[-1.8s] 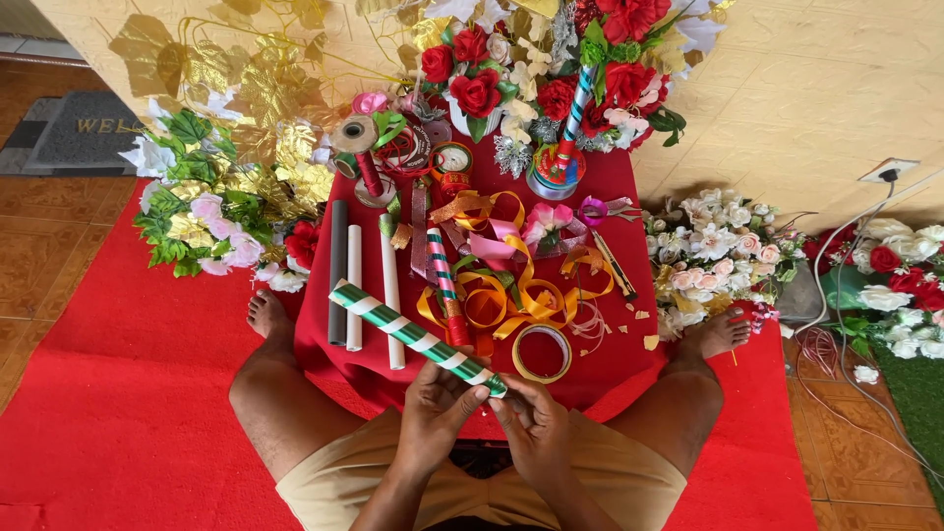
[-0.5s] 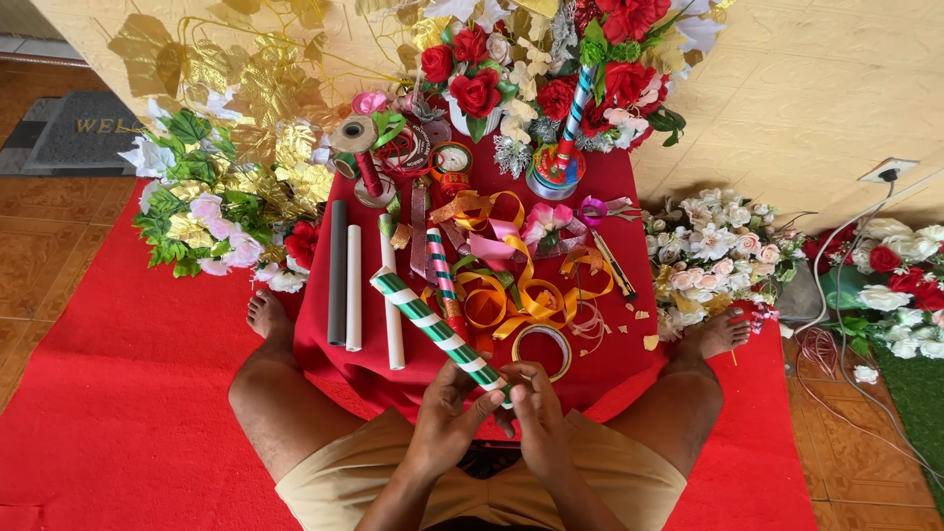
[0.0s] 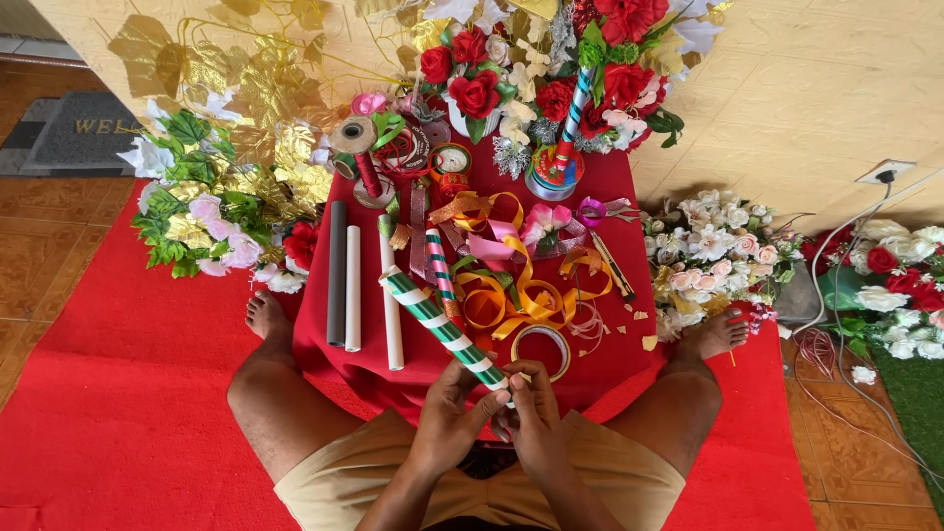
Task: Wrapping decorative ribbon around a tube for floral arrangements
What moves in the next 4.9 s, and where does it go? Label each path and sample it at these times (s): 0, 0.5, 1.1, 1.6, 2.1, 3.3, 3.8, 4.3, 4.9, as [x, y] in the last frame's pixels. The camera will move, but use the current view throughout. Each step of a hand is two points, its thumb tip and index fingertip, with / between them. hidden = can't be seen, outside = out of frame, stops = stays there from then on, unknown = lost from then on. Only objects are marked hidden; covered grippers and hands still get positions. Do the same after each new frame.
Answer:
green and white striped tube: [445, 335] [448, 340] [438, 343] [403, 343] [406, 346] [402, 346] [396, 366] [411, 358] [416, 352]
left hand: [505, 395]/[497, 363] [503, 400]/[497, 369] [492, 405]/[481, 370] [456, 404]/[445, 370] [458, 407]/[445, 372] [458, 405]/[446, 370] [478, 403]/[460, 371] [486, 405]/[469, 382] [479, 408]/[465, 376]
right hand: [517, 377]/[504, 378] [515, 373]/[502, 374] [530, 378]/[497, 376] [640, 339]/[639, 331] [636, 338]/[638, 327] [641, 303]/[639, 305] [524, 402]/[524, 395] [519, 409]/[514, 395] [492, 427]/[494, 402]

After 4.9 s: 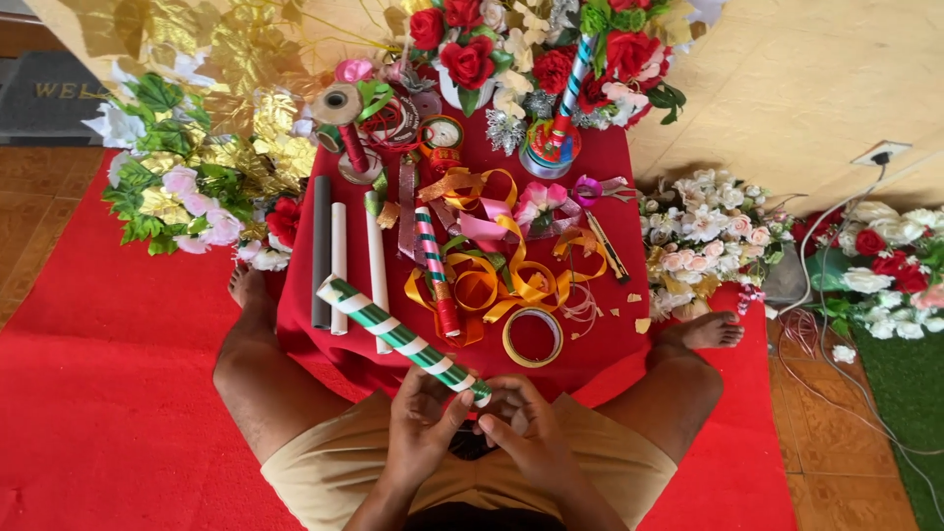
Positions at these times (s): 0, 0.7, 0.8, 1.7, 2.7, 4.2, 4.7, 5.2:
green and white striped tube: [404, 341] [377, 279] [383, 269] [475, 125] [465, 135] [422, 137] [473, 132] [487, 138]
small piece of masking tape: hidden hidden hidden hidden hidden [532, 217] [518, 217] [511, 229]
left hand: [469, 399]/[455, 365] [442, 336]/[429, 309] [445, 328]/[433, 297] [500, 211]/[507, 169] [506, 218]/[507, 178] [486, 199]/[488, 167] [499, 205]/[505, 176] [497, 209]/[508, 180]
right hand: [483, 417]/[484, 391] [643, 304]/[640, 294] [651, 296]/[648, 285] [604, 304]/[599, 297] [604, 315]/[603, 311] [537, 215]/[538, 215] [523, 211]/[529, 216] [516, 223]/[518, 228]

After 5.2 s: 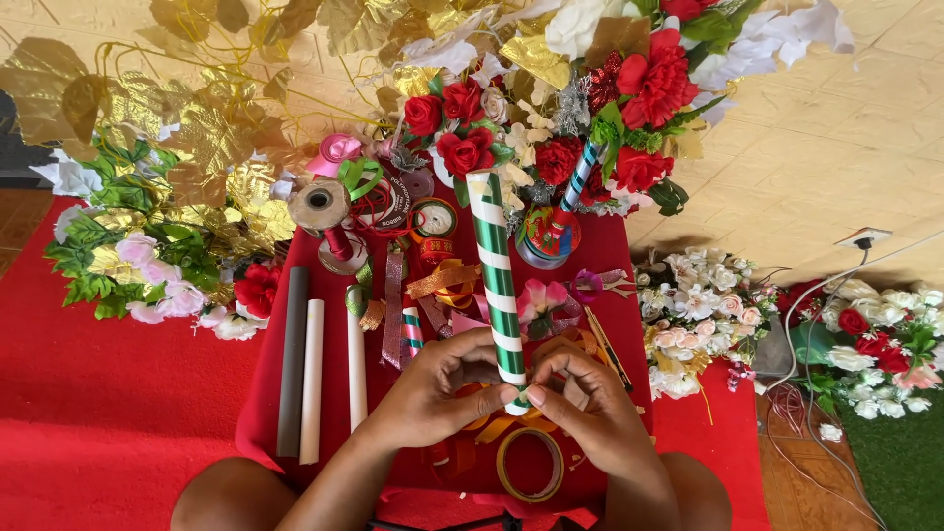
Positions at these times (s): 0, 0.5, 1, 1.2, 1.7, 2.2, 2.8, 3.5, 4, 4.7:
green and white striped tube: [500, 292] [499, 293] [494, 293] [481, 290] [452, 278] [452, 277] [447, 272] [439, 277] [435, 282] [437, 291]
small piece of masking tape: [524, 395] [524, 393] [525, 392] [523, 389] [511, 376] hidden hidden hidden hidden hidden
left hand: [514, 395]/[526, 354] [517, 397]/[529, 352] [515, 396]/[530, 344] [512, 396]/[526, 352] [494, 381]/[504, 331] [495, 381]/[505, 334] [496, 370]/[503, 330] [507, 374]/[505, 331] [507, 373]/[507, 332] [507, 377]/[511, 344]
right hand: [530, 390]/[531, 392] [528, 389]/[531, 390] [527, 386]/[523, 353] [539, 385]/[537, 346] [504, 400]/[525, 378] [506, 394]/[514, 363] [500, 388]/[510, 360] [516, 377]/[520, 377] [518, 383]/[529, 362] [519, 386]/[523, 354]

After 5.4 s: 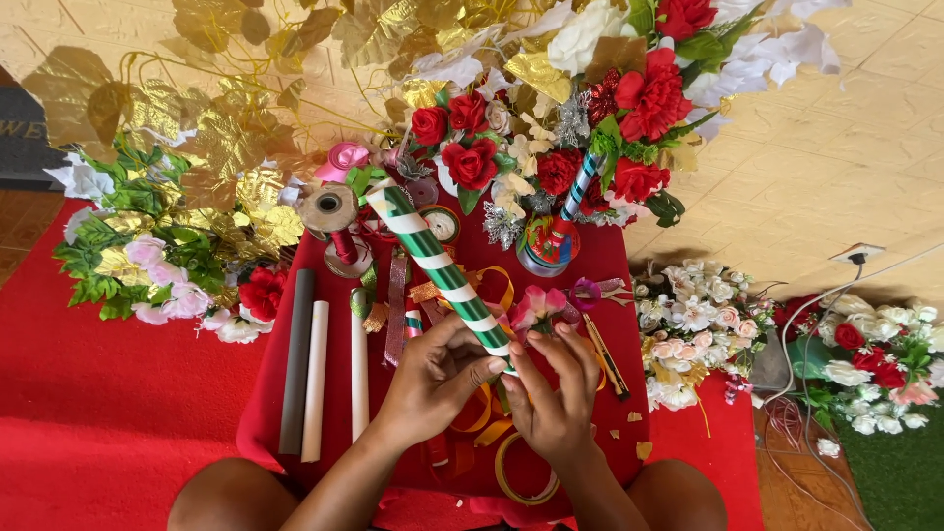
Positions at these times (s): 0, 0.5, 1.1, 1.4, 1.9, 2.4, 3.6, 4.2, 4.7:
green and white striped tube: [444, 277] [459, 272] [553, 307] [573, 304] [574, 305] [586, 301] [594, 300] [593, 310] [513, 420]
left hand: [502, 365]/[505, 328] [497, 359]/[503, 318] [525, 397]/[524, 345] [535, 398]/[530, 354] [531, 400]/[534, 377] [535, 387]/[533, 366] [534, 389]/[528, 359] [546, 424]/[525, 349] [455, 411]/[463, 370]
right hand: [508, 378]/[514, 345] [527, 380]/[550, 324] [534, 349]/[538, 322] [564, 338]/[555, 320] [565, 338]/[553, 306] [575, 331]/[568, 304] [583, 327]/[574, 296] [583, 336]/[576, 310] [507, 443]/[500, 419]

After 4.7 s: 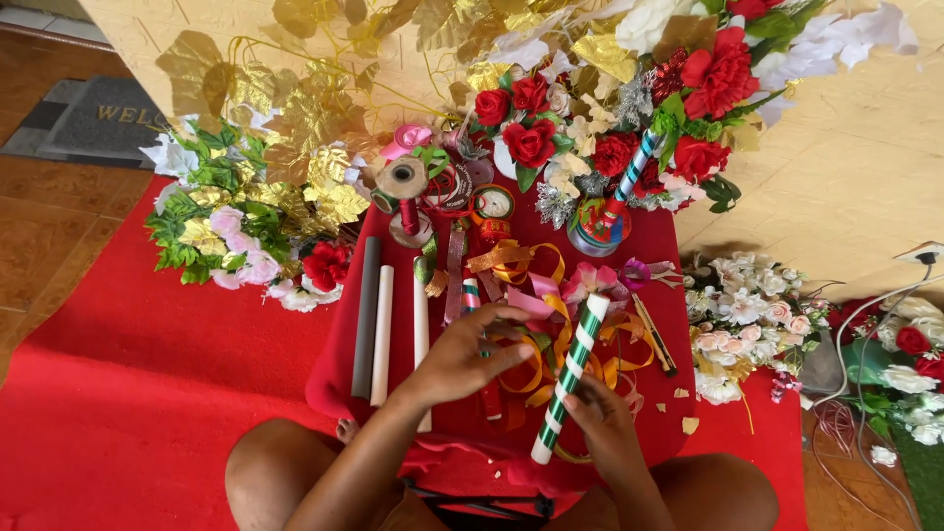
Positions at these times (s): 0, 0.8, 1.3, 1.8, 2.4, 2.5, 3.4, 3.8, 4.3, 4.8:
green and white striped tube: [569, 378] [469, 462] [447, 455] [454, 463] [444, 465] [441, 465] [404, 461] [417, 462] [417, 458] [412, 442]
light green ribbon: hidden [528, 346] [528, 346] [528, 346] [528, 346] [528, 346] [528, 346] [507, 326] [529, 313] [633, 294]
left hand: [528, 351]/[532, 320] [492, 484]/[491, 464] [448, 463]/[460, 448] [470, 483]/[474, 460] [461, 489]/[466, 466] [460, 487]/[464, 466] [410, 467]/[419, 456] [423, 470]/[432, 459] [424, 468]/[431, 461] [422, 454]/[428, 434]
right hand: [564, 397]/[556, 378] [487, 488]/[487, 468] [507, 527]/[511, 480] [513, 513]/[506, 495] [500, 506]/[493, 500] [498, 507]/[492, 505] [532, 359]/[524, 341] [516, 338]/[511, 322] [547, 315]/[541, 304] [640, 300]/[632, 291]

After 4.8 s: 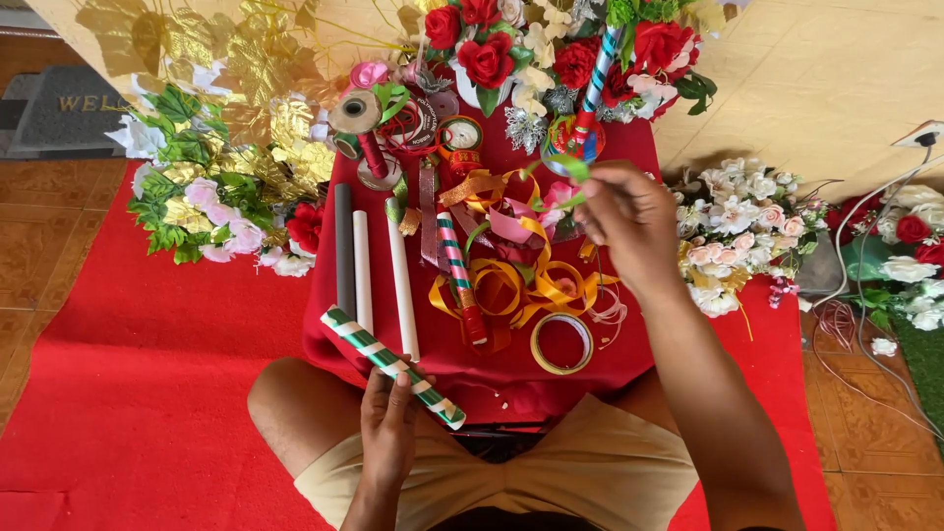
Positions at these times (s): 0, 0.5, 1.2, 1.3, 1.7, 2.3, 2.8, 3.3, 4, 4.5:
green and white striped tube: [394, 367] [417, 375] [404, 383] [397, 382] [402, 384] [435, 320] [491, 269] [476, 272] [466, 273] [476, 272]
light green ribbon: [568, 174] [502, 272] [483, 294] [483, 294] [483, 294] [483, 294] [483, 294] [483, 294] [483, 294] [511, 333]
pink satin ribbon: [510, 226] [510, 226] [512, 213] [520, 216] [517, 245] [505, 251] [514, 244] [506, 260] [499, 257] [493, 274]
sheer dark red ribbon: hidden hidden [529, 230] [535, 219] [575, 172] [568, 188] [555, 198] [558, 196] [618, 166] [567, 208]
left hand: [403, 376]/[409, 359] [427, 385]/[433, 375] [416, 390]/[423, 384] [408, 391]/[415, 383] [413, 393]/[421, 386] [442, 327]/[461, 308] [530, 280]/[528, 260] [511, 284]/[510, 266] [496, 280]/[494, 256] [533, 289]/[513, 242]
right hand: [589, 191]/[581, 184] [525, 279]/[512, 260] [528, 236]/[522, 227] [544, 218]/[539, 201] [605, 161]/[605, 146] [593, 178]/[590, 168] [576, 195]/[574, 173] [591, 191]/[593, 164] [655, 153]/[662, 133] [603, 206]/[603, 187]

